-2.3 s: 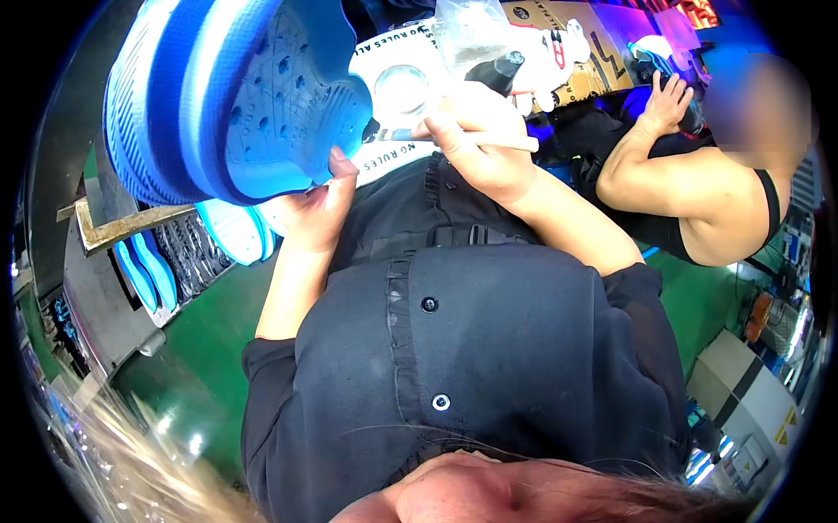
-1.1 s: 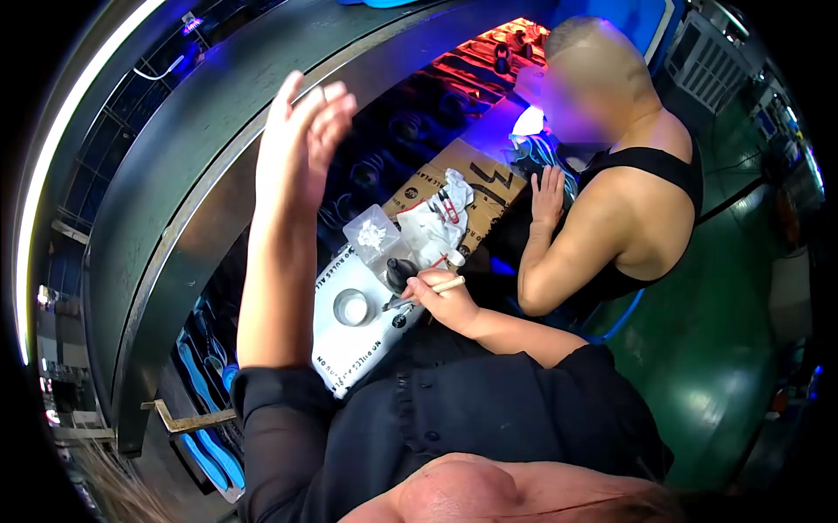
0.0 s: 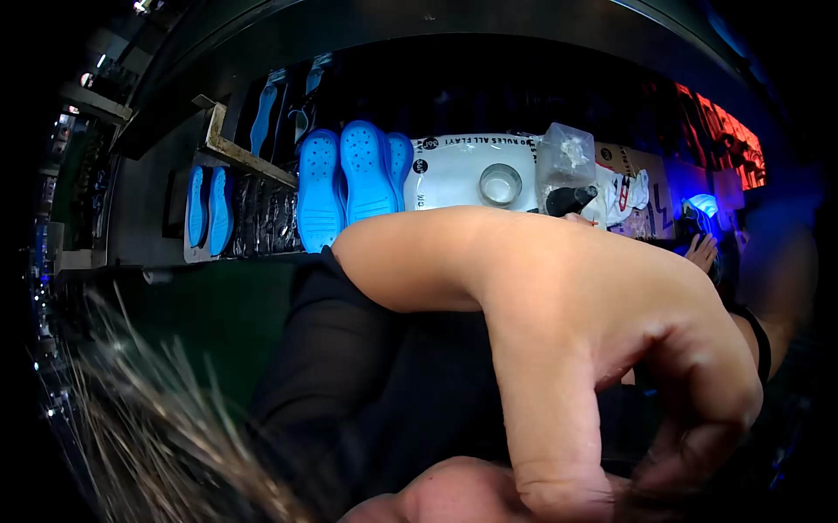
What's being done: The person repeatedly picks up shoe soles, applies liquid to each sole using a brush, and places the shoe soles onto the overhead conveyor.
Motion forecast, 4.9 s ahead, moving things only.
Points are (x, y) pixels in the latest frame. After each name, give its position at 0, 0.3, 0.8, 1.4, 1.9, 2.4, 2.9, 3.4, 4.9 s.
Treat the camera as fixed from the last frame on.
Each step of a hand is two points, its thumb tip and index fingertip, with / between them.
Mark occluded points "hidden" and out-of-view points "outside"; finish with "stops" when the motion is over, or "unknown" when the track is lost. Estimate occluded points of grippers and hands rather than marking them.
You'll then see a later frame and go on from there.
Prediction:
wooden-handled brush: hidden hidden hidden (561, 250) (570, 249) (569, 249) (576, 236) (563, 213) (533, 232)
blue perforated shoe soles: (368, 173) (368, 173) (368, 173) (368, 173) (368, 173) (368, 173) (368, 173) (374, 184) (432, 116)
left hand: (642, 457)/(688, 425) (627, 450)/(676, 420) (609, 485)/(656, 457) (555, 467)/(599, 446) (532, 380)/(556, 366) (565, 392)/(581, 396) (374, 195)/(373, 167) (351, 204)/(340, 194) (455, 197)/(439, 165)
right hand: (582, 223)/(563, 223) (651, 452)/(651, 462) (638, 489)/(633, 490) (566, 231)/(547, 241) (571, 230)/(552, 240) (574, 231)/(555, 238) (579, 217)/(561, 226) (557, 196)/(543, 202) (515, 220)/(518, 224)

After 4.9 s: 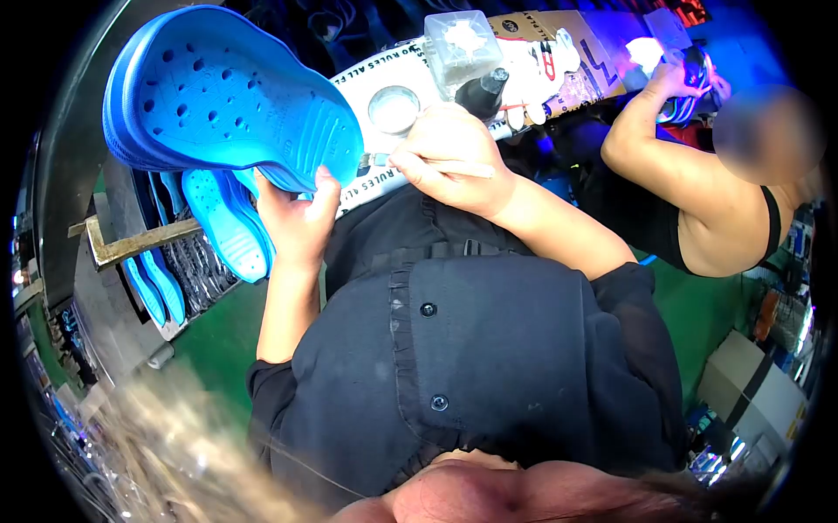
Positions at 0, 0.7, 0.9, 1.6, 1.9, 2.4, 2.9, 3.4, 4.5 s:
wooden-handled brush: (432, 165) (426, 173) (437, 171) (448, 158) (437, 162) (509, 133) (544, 132) (500, 115) (426, 112)
blue perforated shoe soles: (238, 105) (232, 123) (227, 137) (229, 114) (235, 107) (304, 32) hidden hidden hidden
blue perforated shoe soles: (227, 225) (227, 225) (227, 225) (227, 225) (227, 225) (227, 225) (227, 225) (227, 225) (226, 207)
left hand: (323, 168)/(287, 144) (328, 173)/(291, 152) (324, 178)/(285, 158) (318, 167)/(278, 144) (323, 168)/(282, 143) (295, 206)/(285, 98) unknown
right hand: (400, 162)/(408, 163) (400, 171)/(408, 170) (405, 175)/(413, 171) (420, 146)/(416, 155) (410, 158)/(412, 160) (488, 118)/(482, 128) (538, 111)/(519, 124) (483, 100)/(473, 111) (406, 111)/(408, 113)

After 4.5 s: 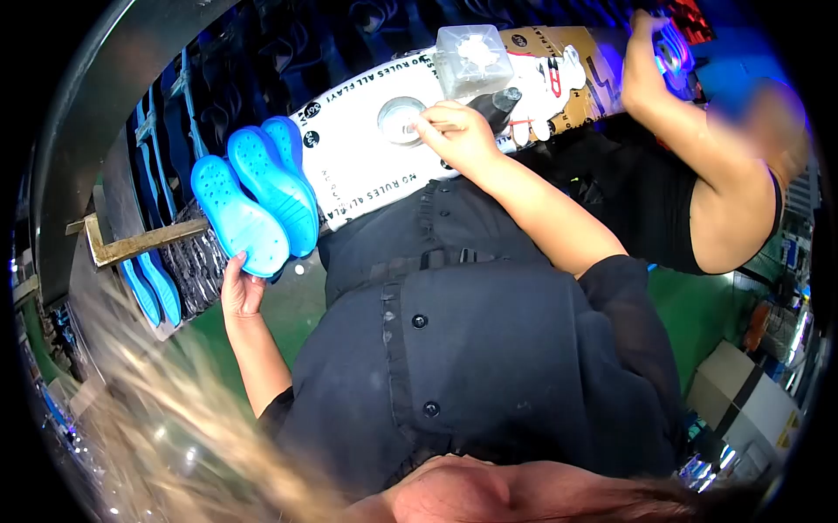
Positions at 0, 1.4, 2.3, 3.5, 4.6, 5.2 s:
wooden-handled brush: (439, 127) (432, 175) (448, 185) (506, 159) (499, 144) (476, 153)
blue perforated shoe soles: (240, 216) (270, 153) (273, 161) (722, 53) hidden hidden
left hand: (240, 253)/(245, 236) (333, 192)/(308, 170) (337, 194)/(321, 185) (299, 200)/(269, 135) (276, 219)/(252, 195) (263, 212)/(250, 207)
right hand: (419, 125)/(420, 126) (421, 174)/(421, 173) (426, 184)/(428, 182) (489, 144)/(481, 153) (490, 132)/(480, 145) (464, 135)/(453, 150)

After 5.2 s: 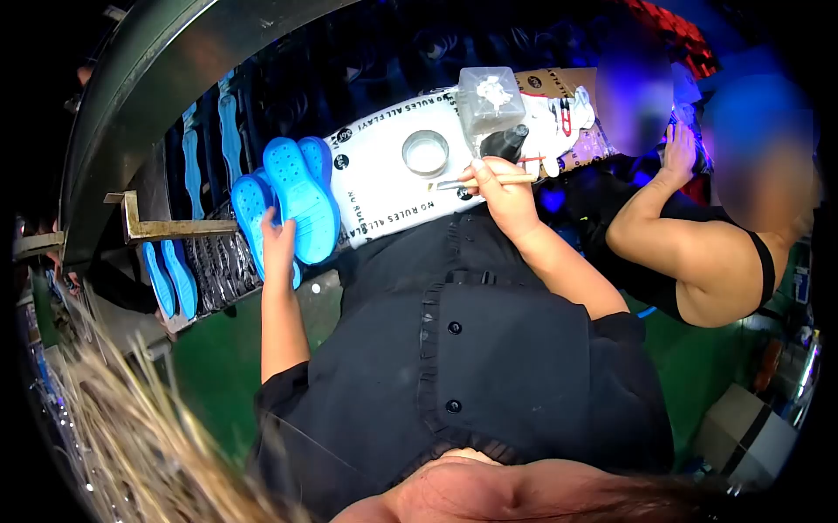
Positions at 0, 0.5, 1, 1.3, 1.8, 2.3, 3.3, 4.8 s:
wooden-handled brush: (484, 182) (489, 181) (468, 201) (458, 201) (461, 203) (451, 208) (501, 186) (476, 183)
blue perforated shoe soles: (301, 199) (292, 162) (302, 136) (309, 133) (302, 138) (292, 151) (287, 127) hidden
left hand: (290, 221)/(279, 216) (344, 206)/(325, 185) (367, 198)/(341, 173) (370, 199)/(346, 172) (370, 201)/(346, 179) (370, 199)/(357, 184) (356, 192)/(316, 170) (252, 252)/(244, 254)
right hand: (474, 165)/(465, 179) (475, 161)/(462, 174) (448, 193)/(451, 197) (440, 195)/(444, 197) (441, 199)/(445, 199) (436, 202)/(435, 203) (479, 173)/(475, 178) (467, 165)/(460, 181)

